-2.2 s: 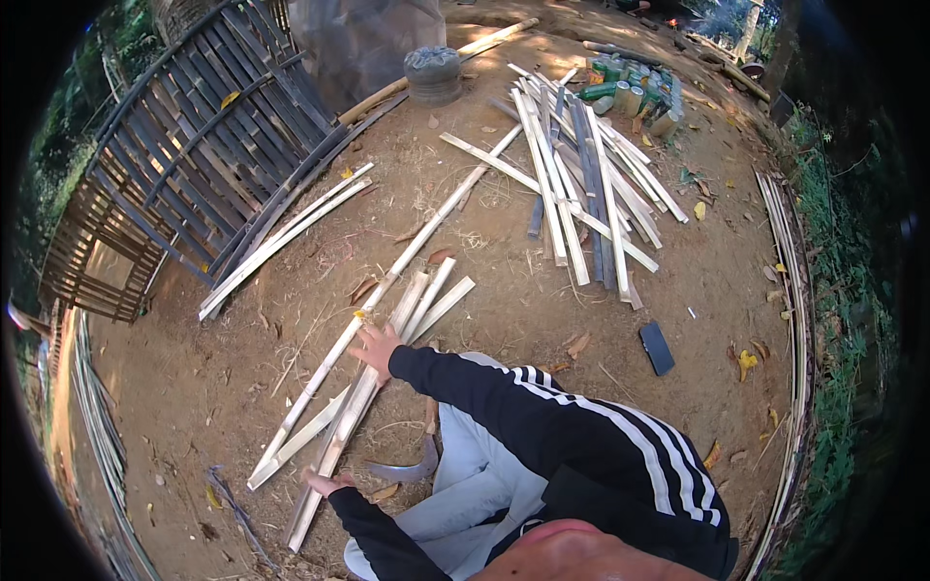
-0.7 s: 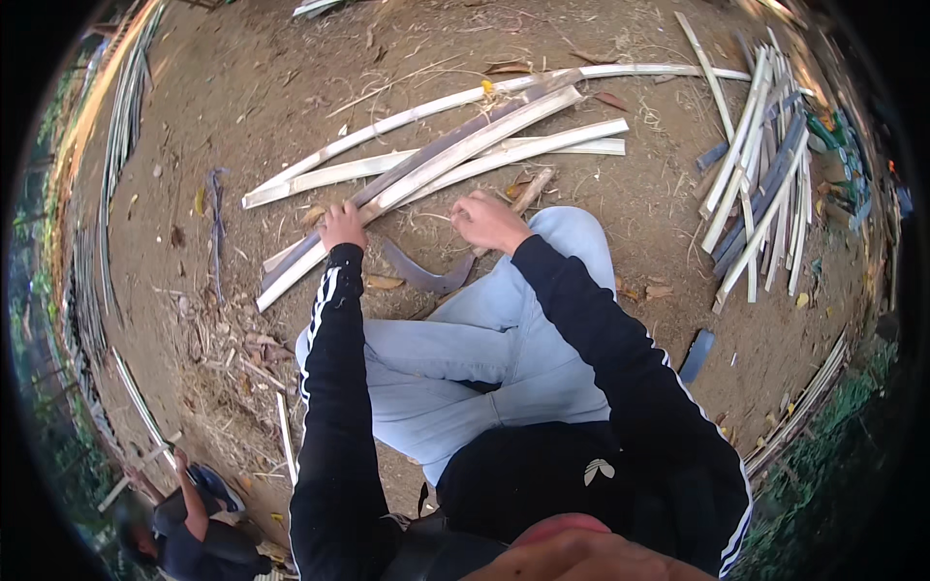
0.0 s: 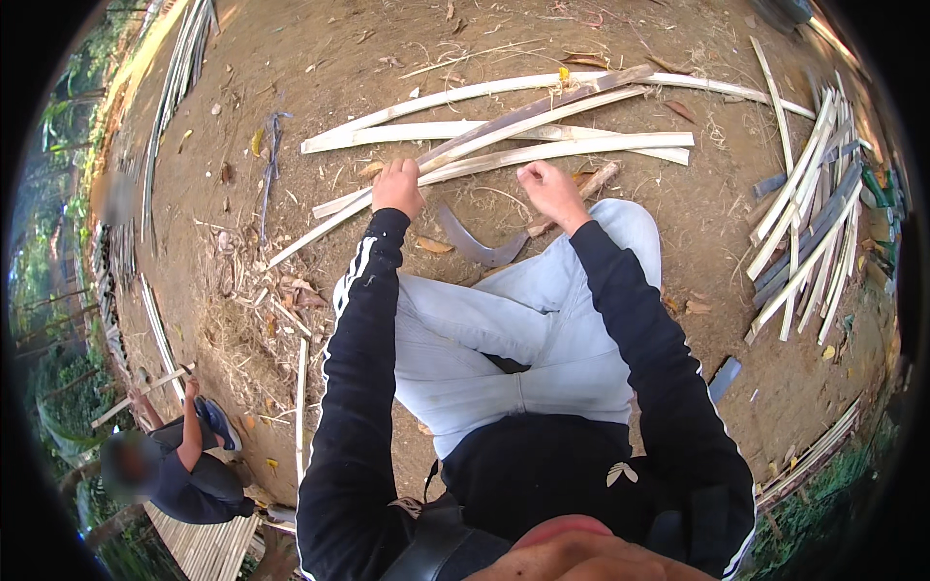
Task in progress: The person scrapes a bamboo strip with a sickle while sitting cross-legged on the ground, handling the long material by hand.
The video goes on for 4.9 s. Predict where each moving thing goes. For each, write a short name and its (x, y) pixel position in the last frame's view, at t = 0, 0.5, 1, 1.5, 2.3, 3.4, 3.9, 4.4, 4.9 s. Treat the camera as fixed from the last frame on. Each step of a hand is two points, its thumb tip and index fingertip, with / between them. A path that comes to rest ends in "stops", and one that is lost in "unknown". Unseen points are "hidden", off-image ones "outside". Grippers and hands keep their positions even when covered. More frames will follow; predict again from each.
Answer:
wide pale bamboo strip: (424, 170) (414, 208) (441, 166) (388, 255) (296, 169) (436, 68) (434, 58) (384, 89) (386, 91)
left hand: (412, 183)/(413, 176) (387, 264)/(388, 263) (346, 260)/(313, 230) (220, 354)/(245, 313) (69, 294)/(116, 156) (459, 146)/(387, 109) (464, 82)/(447, 87) (390, 91)/(387, 98) (401, 99)/(401, 104)
right hand: (519, 172)/(523, 178) (493, 162)/(484, 170) (533, 145)/(522, 152) (487, 204)/(484, 256) (429, 191)/(440, 139) (471, 129)/(480, 92) (484, 207)/(476, 116) (317, 381)/(295, 327) (272, 313)/(282, 279)

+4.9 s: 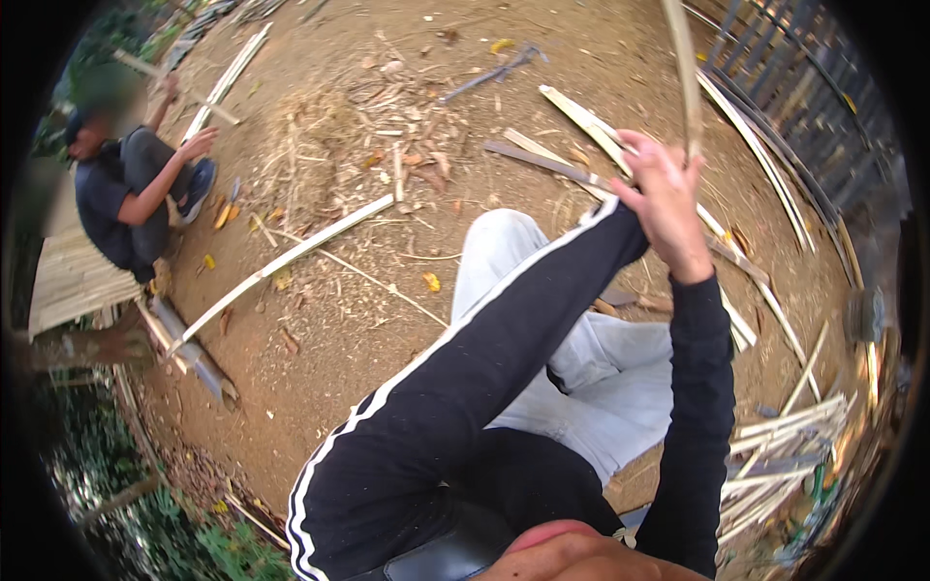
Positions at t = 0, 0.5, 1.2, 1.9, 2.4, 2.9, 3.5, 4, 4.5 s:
wide pale bamboo strip: (693, 145) (614, 144) (561, 164) (535, 144) (553, 154) (558, 161) (577, 168) stops
left hand: (699, 160)/(686, 159) (627, 158)/(619, 167) (552, 144)/(549, 152) (568, 153)/(560, 160) (574, 156)/(567, 165) (579, 170)/(569, 178) (606, 188)/(599, 198) (611, 187)/(604, 194) (613, 194)/(605, 198)
right hand: (626, 164)/(602, 152) (687, 252)/(678, 234) (410, 260)/(429, 244) (403, 314)/(406, 301) (443, 239)/(469, 222) (490, 244)/(502, 234) (491, 287)/(498, 256) (510, 327)/(523, 319) (555, 340)/(562, 340)

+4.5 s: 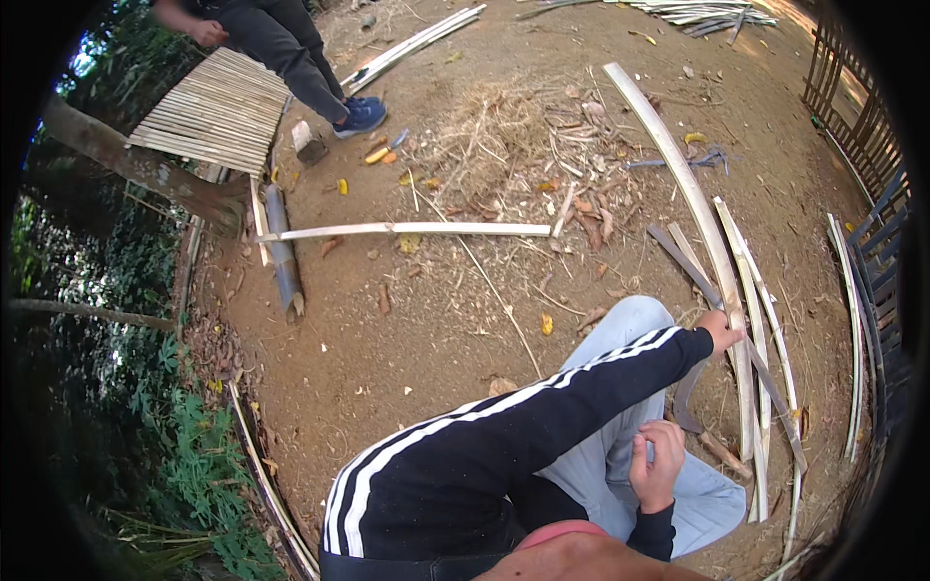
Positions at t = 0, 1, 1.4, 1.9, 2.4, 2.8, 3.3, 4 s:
wide pale bamboo strip: (729, 298) (726, 301) (733, 304) (723, 289) (724, 289) (725, 291) (737, 307) (772, 294)
sickle with wooden handle: (702, 433) (702, 433) (702, 433) (702, 433) (702, 433) (702, 433) (695, 430) (711, 415)
left hand: (742, 335)/(733, 335) (740, 334)/(730, 334) (743, 345)/(734, 341) (740, 329)/(730, 325) (736, 326)/(726, 321) (736, 325)/(726, 320) (740, 347)/(732, 345) (782, 315)/(780, 296)
right hand: (641, 435)/(646, 437) outside (707, 447)/(718, 435) (707, 424)/(709, 425) (708, 420)/(718, 414) (705, 437)/(714, 423) (702, 423)/(702, 425) (709, 424)/(709, 418)

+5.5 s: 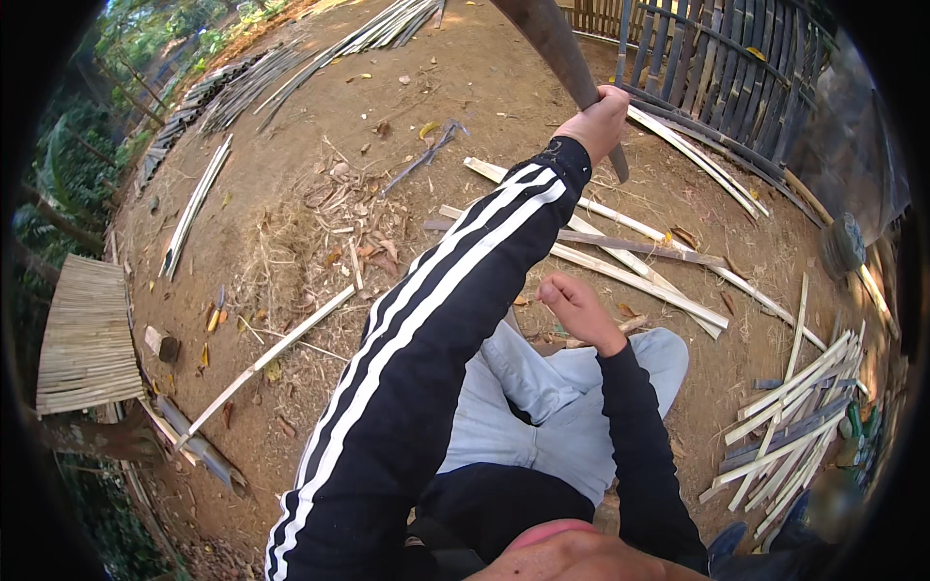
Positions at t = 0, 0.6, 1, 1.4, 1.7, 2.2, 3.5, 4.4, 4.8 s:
wide pale bamboo strip: (589, 99) (614, 149) (611, 152) (556, 194) (576, 238) (559, 247) (366, 164) (475, 184) (553, 236)
left hand: (603, 112)/(599, 100) (612, 159)/(613, 151) (607, 161)/(610, 156) (527, 181)/(533, 190) (534, 235)/(526, 231) (527, 237)/(536, 238) (353, 183)/(355, 188) (442, 192)/(431, 188) (528, 231)/(517, 226)
right hand: (540, 300)/(544, 301) (504, 382)/(531, 382) (510, 382)/(532, 384) (531, 346)/(542, 340) (534, 299)/(515, 268) (565, 320)/(573, 290) (410, 439)/(424, 435) (451, 479)/(421, 448) (480, 354)/(472, 321)

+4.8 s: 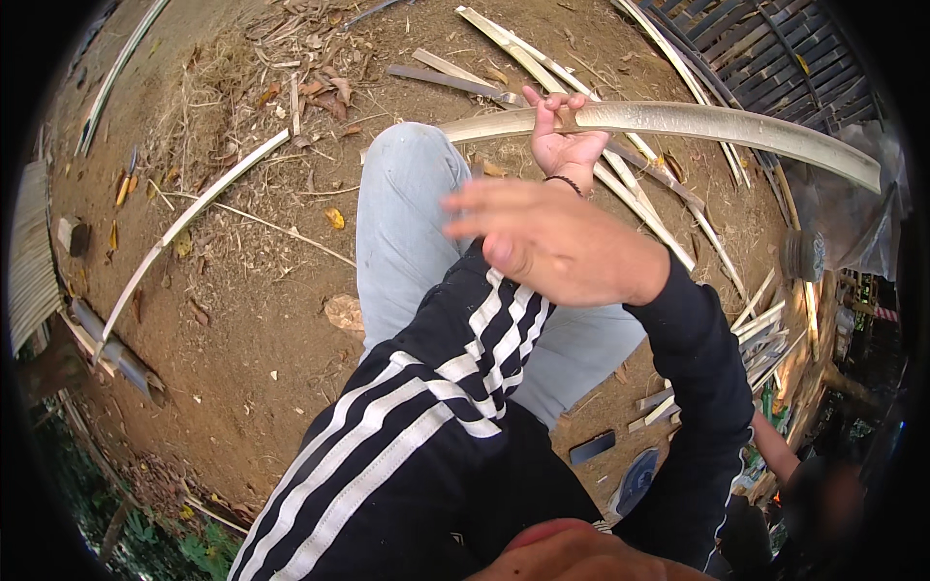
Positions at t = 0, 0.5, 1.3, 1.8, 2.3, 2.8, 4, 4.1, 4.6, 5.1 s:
wide pale bamboo strip: (567, 116) (560, 86) (565, 117) (558, 94) (532, 79) (522, 72) (512, 65) (512, 65) (516, 63) (454, 9)
left hand: (540, 100)/(523, 90) (516, 71)/(499, 61) (528, 100)/(520, 85) (518, 78)/(507, 70) (500, 61)/(488, 52) (484, 53)/(473, 49) (486, 44)/(468, 41) (486, 44)/(467, 41) (485, 38)/(467, 37) outside
right hand: (521, 258)/(494, 200) (584, 213)/(575, 133) (515, 177)/(530, 164) (508, 213)/(504, 153) (572, 123)/(557, 133) (507, 211)/(519, 180) (517, 193)/(528, 200) (519, 194)/(527, 201) (423, 301)/(449, 241) (418, 139)/(420, 102)

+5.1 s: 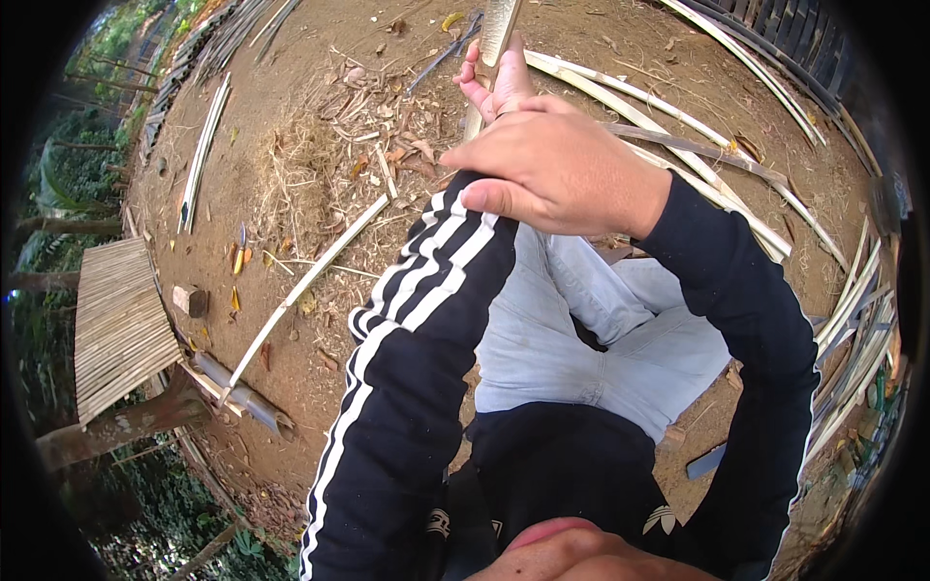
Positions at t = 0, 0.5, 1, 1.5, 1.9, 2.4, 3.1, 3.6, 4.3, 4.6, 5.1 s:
wide pale bamboo strip: (488, 65) (429, 44) (414, 17) (404, 13) (390, 8) (358, 15) (553, 162) (573, 162) (630, 159) (667, 160) (743, 89)
sickle with wooden handle: (618, 254) (618, 254) (618, 254) (618, 254) (672, 253) (824, 159) (670, 209) (611, 297) (618, 295) (643, 276) (728, 240)
left hand: (468, 59)/(468, 60) (422, 63)/(419, 70) (443, 11)/(435, 14) unknown
right hand: (466, 210)/(473, 171) (483, 202)/(467, 128) (492, 231)/(480, 177) (601, 260)/(614, 252) (637, 246)/(640, 236) (720, 180)/(724, 182) (648, 243)/(643, 238) (649, 309)/(636, 302) (666, 306)/(642, 306) (681, 292)/(654, 300) (711, 259)/(675, 269)

